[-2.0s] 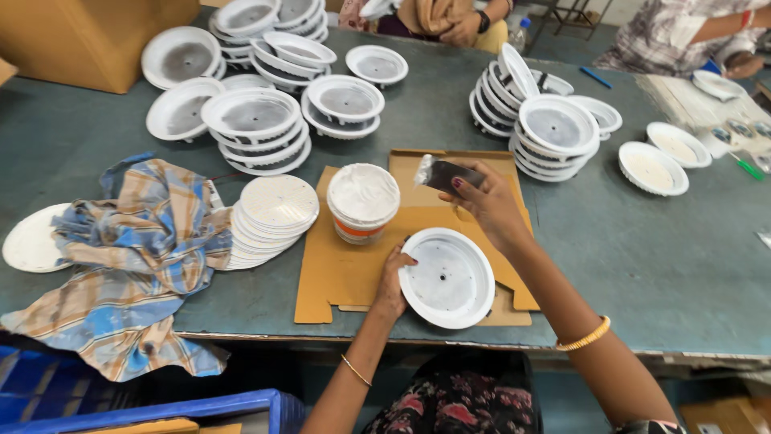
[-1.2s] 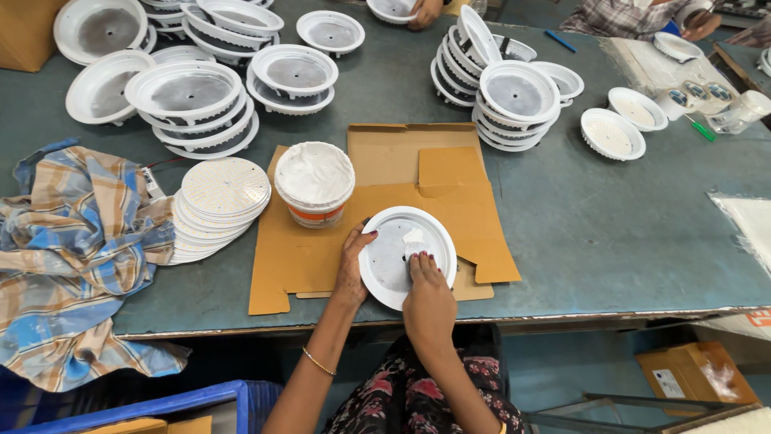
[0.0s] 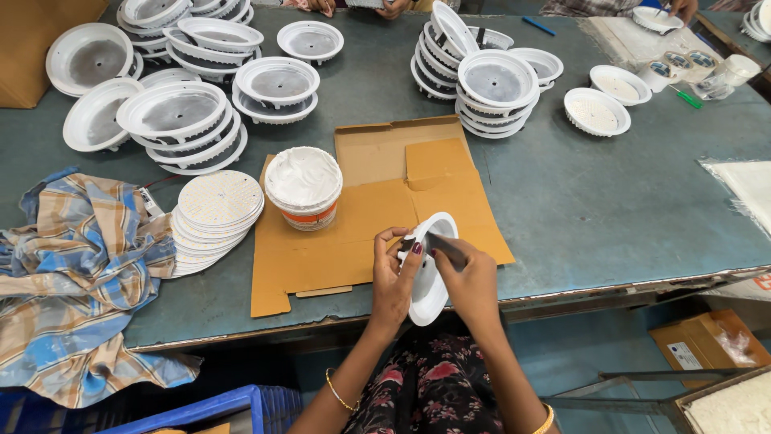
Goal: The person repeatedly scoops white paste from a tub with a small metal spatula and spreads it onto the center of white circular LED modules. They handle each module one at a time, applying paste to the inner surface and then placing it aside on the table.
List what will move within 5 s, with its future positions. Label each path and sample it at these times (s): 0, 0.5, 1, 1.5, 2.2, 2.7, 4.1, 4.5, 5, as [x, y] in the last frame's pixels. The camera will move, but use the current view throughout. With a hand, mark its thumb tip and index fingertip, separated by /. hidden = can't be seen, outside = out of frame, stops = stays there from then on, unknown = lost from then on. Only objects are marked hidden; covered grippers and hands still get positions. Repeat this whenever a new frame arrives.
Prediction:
small metal spatula: [445, 250] [422, 287] [454, 270] [452, 309] [458, 308] [454, 263] [465, 265] [472, 310] [473, 300]
white round LED housing: [431, 268] [429, 264] [438, 262] [452, 271] [447, 271] [451, 273] [467, 277] [466, 271] [472, 270]
left hand: [418, 249]/[407, 231] [407, 228]/[400, 223] [417, 227]/[408, 223] [435, 258]/[418, 252] [427, 254]/[410, 249] [429, 261]/[414, 255] [438, 254]/[423, 249] [433, 236]/[420, 233] [440, 239]/[426, 237]
right hand: [437, 251]/[437, 238] [440, 301]/[416, 287] [461, 276]/[451, 258] [447, 314]/[447, 302] [458, 309]/[448, 293] [457, 274]/[455, 252] [467, 275]/[460, 253] [480, 318]/[466, 299] [476, 307]/[467, 288]

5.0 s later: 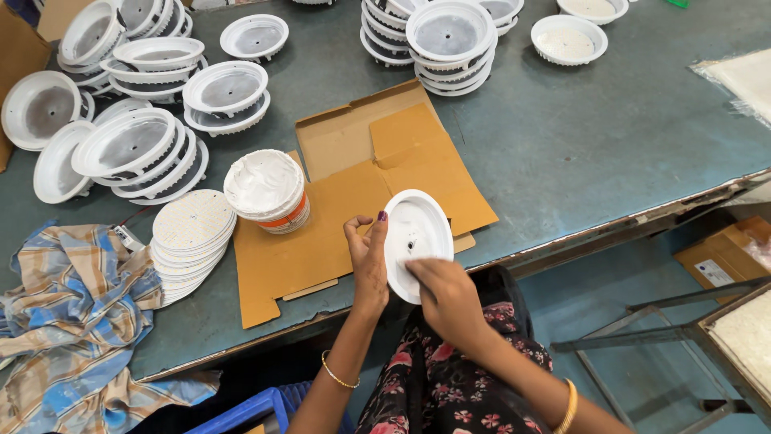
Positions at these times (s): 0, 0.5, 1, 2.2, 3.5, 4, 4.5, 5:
small metal spatula: [418, 275] [430, 260] [429, 248] [393, 235] [371, 196] [235, 164] [231, 179] [219, 158]
white round LED housing: [417, 245] [422, 247] [421, 249] [417, 250] [386, 238] stops
left hand: [379, 220]/[370, 220] [385, 220]/[373, 221] [376, 226]/[365, 223] [356, 239]/[350, 239] [306, 241]/[292, 220] outside unknown
right hand: [423, 282]/[409, 264] [427, 264]/[418, 247] [429, 251]/[421, 235] [400, 251]/[394, 222] [374, 202]/[370, 188] [257, 165]/[241, 157] [242, 185]/[238, 175] [230, 163]/[199, 144]

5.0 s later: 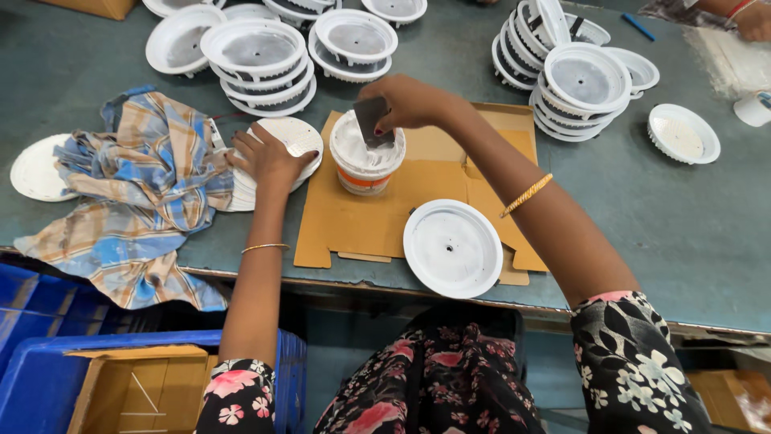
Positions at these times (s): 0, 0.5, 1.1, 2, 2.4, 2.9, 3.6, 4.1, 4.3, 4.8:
small metal spatula: [373, 122] [372, 141] [440, 157] [478, 281] [549, 273] [560, 283] [532, 334] [552, 301] [544, 312] [539, 316]
flat round LED board: [284, 145] [289, 143] [296, 193] [457, 269] [473, 277] [495, 291] [489, 280] [495, 288] [486, 281] [489, 272]
left hand: [318, 154]/[246, 120] [338, 158]/[278, 107] [273, 199]/[290, 165] [432, 270]/[481, 251] [467, 292]/[495, 257] [525, 322]/[525, 262] [487, 263]/[523, 275] [492, 261]/[532, 266] [481, 257]/[518, 258] [497, 270]/[512, 252]
right hand: [381, 130]/[363, 101] [391, 146]/[368, 134] [447, 163]/[433, 147] [482, 324]/[476, 286] [555, 281]/[545, 267] [550, 286]/[546, 271] [529, 333]/[523, 309] [557, 304]/[543, 284] [545, 314]/[534, 294] [532, 314]/[529, 292]

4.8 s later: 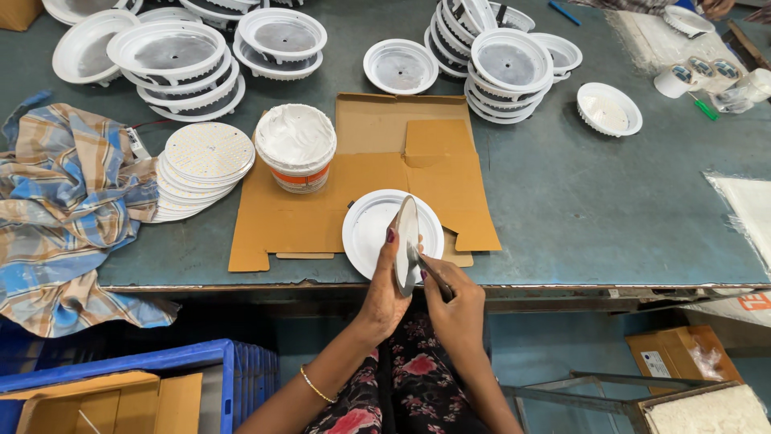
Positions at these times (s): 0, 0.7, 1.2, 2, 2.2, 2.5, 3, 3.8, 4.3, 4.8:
small metal spatula: [435, 276] [461, 258] [425, 288] [453, 280] [438, 277] [444, 288] [438, 249] [421, 286] [389, 285] [528, 252]
flat round LED board: [406, 246] [412, 250] [405, 244] [406, 249] [407, 245] [421, 245] [411, 255] [391, 247] [402, 246] [400, 213]
left hand: [386, 235]/[412, 220] [399, 260]/[409, 216] [384, 249]/[413, 235] [370, 235]/[416, 228] [380, 237]/[418, 223] [422, 266]/[418, 207] [389, 253]/[418, 238] [352, 234]/[405, 222] [358, 229]/[416, 225] [413, 236]/[402, 192]
right hand: [428, 275]/[425, 255] [447, 259]/[445, 251] [419, 285]/[420, 271] [443, 284]/[432, 263] [436, 278]/[430, 257] [440, 285]/[435, 274] [431, 252]/[427, 225] [429, 291]/[415, 266] [401, 319]/[390, 271] [529, 258]/[524, 243]

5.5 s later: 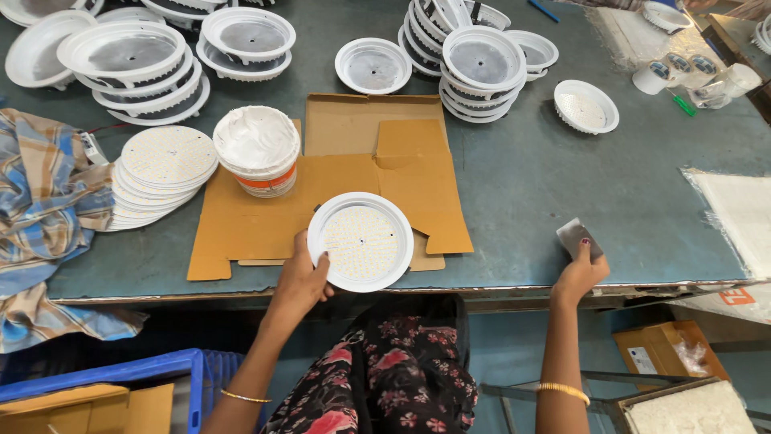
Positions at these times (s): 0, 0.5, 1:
small metal spatula: [578, 240] [603, 238] [617, 235]
white round LED housing: [360, 241] [526, 198] [592, 144]
flat round LED board: [360, 241] [522, 200] [589, 145]
left hand: [328, 251]/[317, 233] [487, 195]/[480, 183] [573, 145]/[560, 135]
right hand: [586, 241]/[580, 238] [613, 241]/[608, 237] [627, 235]/[618, 231]

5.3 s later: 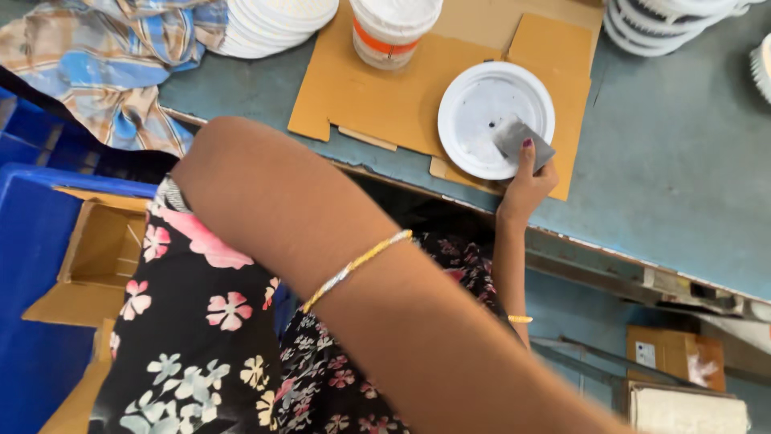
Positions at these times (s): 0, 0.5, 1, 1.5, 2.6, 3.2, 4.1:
small metal spatula: [524, 146] [535, 135] [540, 107] outside outside outside outside
white round LED housing: [495, 121] [505, 113] [461, 106] stops
right hand: [529, 140]/[523, 142] [542, 135]/[535, 132] [546, 104]/[547, 95] outside outside outside outside

